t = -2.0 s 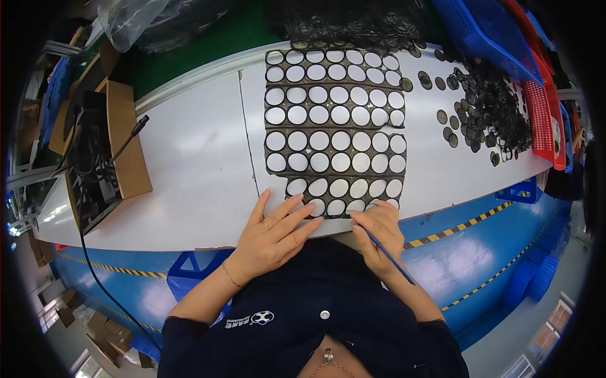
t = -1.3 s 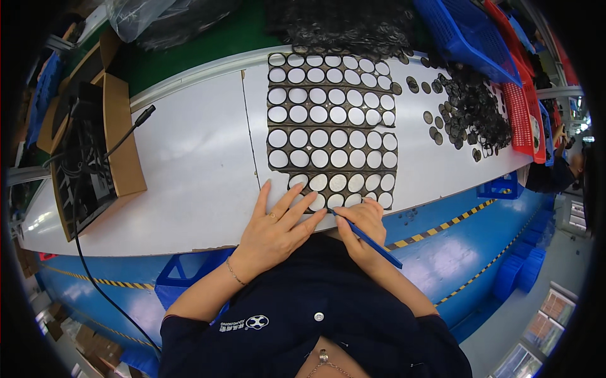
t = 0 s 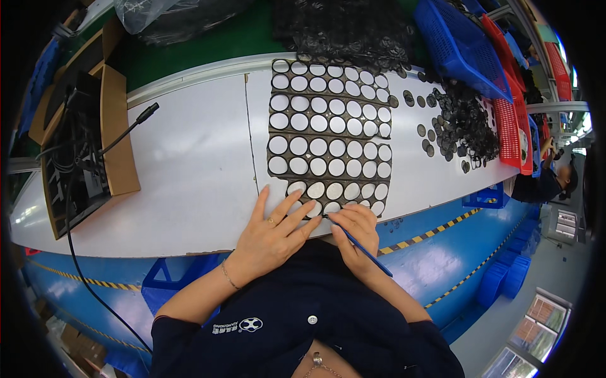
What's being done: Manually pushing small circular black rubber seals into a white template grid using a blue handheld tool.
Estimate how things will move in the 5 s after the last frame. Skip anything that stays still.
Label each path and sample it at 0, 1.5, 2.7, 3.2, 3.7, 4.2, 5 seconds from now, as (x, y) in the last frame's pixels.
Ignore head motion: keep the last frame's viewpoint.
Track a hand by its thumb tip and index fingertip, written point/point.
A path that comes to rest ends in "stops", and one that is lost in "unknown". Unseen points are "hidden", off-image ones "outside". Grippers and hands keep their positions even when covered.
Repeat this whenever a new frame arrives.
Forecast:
blue handheld pick tool: (361, 247) (400, 242) (384, 232) (363, 234) (405, 201) (373, 202) (378, 181)
left hand: (302, 236)/(315, 219) (301, 236)/(315, 220) (301, 234)/(316, 218) (313, 229)/(321, 207) (308, 228)/(316, 211) (321, 208)/(329, 183) (323, 196)/(329, 171)
right hand: (331, 228)/(330, 215) (376, 218)/(374, 207) (363, 202)/(361, 188) (333, 213)/(334, 198) (374, 174)/(374, 160) (341, 186)/(338, 175) (349, 162)/(344, 152)

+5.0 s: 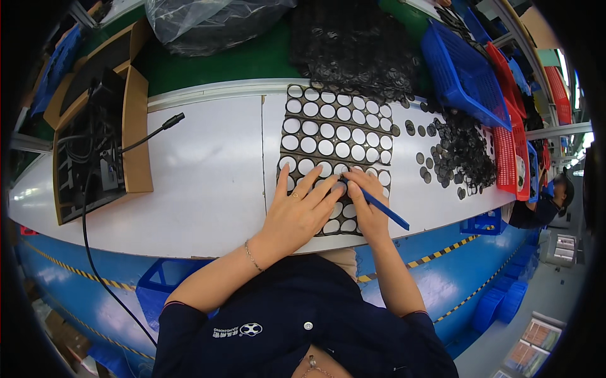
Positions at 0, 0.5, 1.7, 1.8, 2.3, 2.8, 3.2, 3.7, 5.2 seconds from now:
blue handheld pick tool: (377, 203) (351, 222) (358, 200) (360, 191) (378, 164) (377, 165) (371, 173) (382, 143) (378, 129)
left hand: (325, 214)/(333, 192) (325, 211)/(331, 187) (327, 193)/(332, 167) (327, 193)/(332, 167) (328, 170)/(333, 146) (328, 173)/(333, 148) (328, 174)/(333, 149) (331, 152)/(334, 133) unknown
right hand: (351, 185)/(348, 175) (345, 181)/(343, 169) (342, 167)/(341, 155) (352, 154)/(351, 142) (349, 147)/(346, 140) (347, 150)/(344, 142) (343, 153)/(342, 142) (356, 125)/(351, 121) (349, 112)/(345, 108)

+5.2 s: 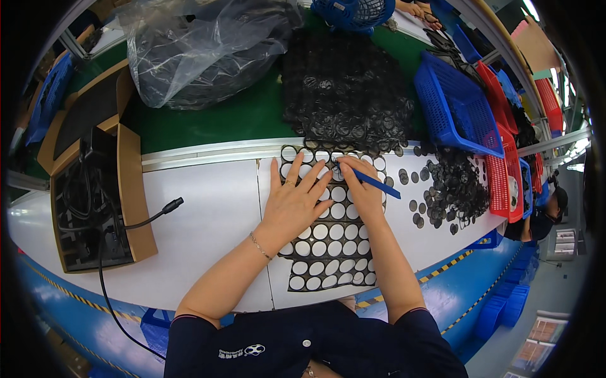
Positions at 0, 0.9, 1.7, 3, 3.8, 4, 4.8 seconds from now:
blue handheld pick tool: (372, 181) (496, 119) (374, 171) (359, 194) (359, 191) (359, 190) (386, 188)
right hand: (343, 166)/(339, 160) (487, 103)/(478, 98) (349, 154)/(345, 146) (329, 180)/(325, 173) (329, 178)/(325, 170) (328, 179)/(324, 172) (360, 166)/(362, 156)

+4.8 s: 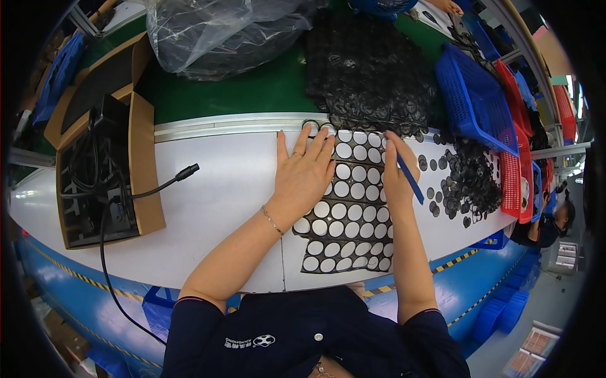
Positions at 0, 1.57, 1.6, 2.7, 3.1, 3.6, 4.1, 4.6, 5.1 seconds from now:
blue handheld pick tool: (406, 172) (373, 213) (373, 213) (369, 241) (378, 232) (369, 259) (343, 279) (372, 272) (365, 272)
left hand: (332, 163)/(330, 139) (319, 224)/(327, 198) (319, 224)/(327, 198) unknown
right hand: (382, 147)/(383, 138) (344, 199)/(341, 190) (343, 200)/(340, 190) (341, 225)/(338, 214) (365, 199)/(368, 185) (339, 243)/(337, 231) (329, 243)/(331, 229) (347, 253)/(344, 242) (335, 259)/(332, 250)

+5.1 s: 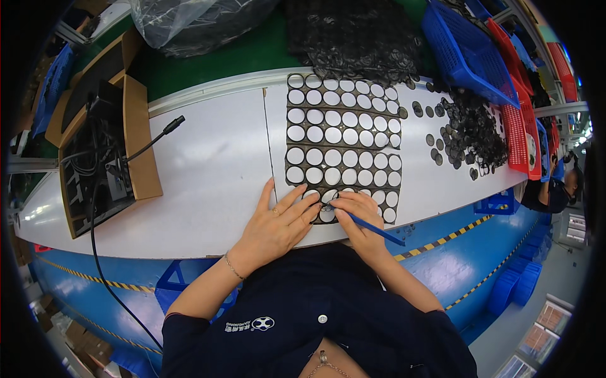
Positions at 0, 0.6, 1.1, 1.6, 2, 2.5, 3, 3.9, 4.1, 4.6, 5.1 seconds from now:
blue handheld pick tool: (369, 226) (350, 248) (406, 216) (367, 238) (365, 239) (345, 258) (419, 196) (530, 96) (503, 97) (507, 67) (386, 138)
left hand: (308, 225)/(317, 208) (305, 225)/(317, 207) (296, 228)/(313, 213) (304, 231)/(319, 216) (303, 232)/(319, 217) (301, 232)/(317, 220) (300, 234)/(315, 222) (294, 232)/(310, 222) stops
right hand: (336, 213)/(332, 204) (334, 209)/(332, 194) (385, 191)/(384, 178) (335, 223)/(332, 212) (333, 224)/(331, 213) (332, 221)/(331, 205) (398, 173)/(390, 165) (499, 60)/(486, 52) (473, 46)/(465, 51) (491, 52)/(483, 48) (380, 156)/(383, 153)

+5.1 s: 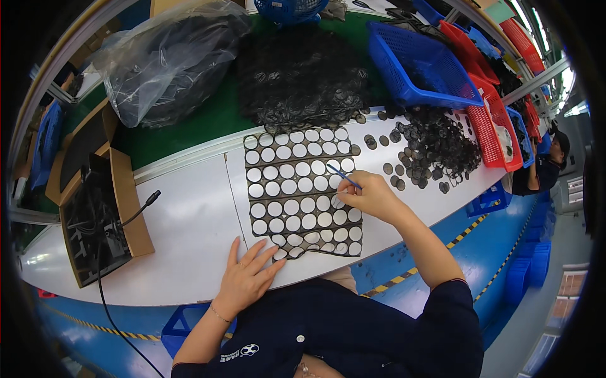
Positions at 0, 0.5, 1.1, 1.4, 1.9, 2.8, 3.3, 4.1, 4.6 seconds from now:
blue handheld pick tool: (344, 177) (395, 109) (346, 165) (372, 132) (443, 66) (340, 262) (346, 256) (323, 281) (318, 299)
left hand: (271, 273)/(283, 262) (271, 273)/(284, 262) (271, 273)/(284, 263) (271, 272)/(283, 263) (271, 272)/(274, 264) (273, 268)/(270, 264) (273, 277)/(274, 271) stops
right hand: (340, 195)/(343, 191) (382, 136)/(384, 140) (350, 179)/(355, 179) (369, 153)/(373, 153) (432, 79)/(433, 80) (344, 263)/(346, 254) (352, 262)/(350, 252) (294, 276)/(288, 270) (293, 278)/(282, 270)

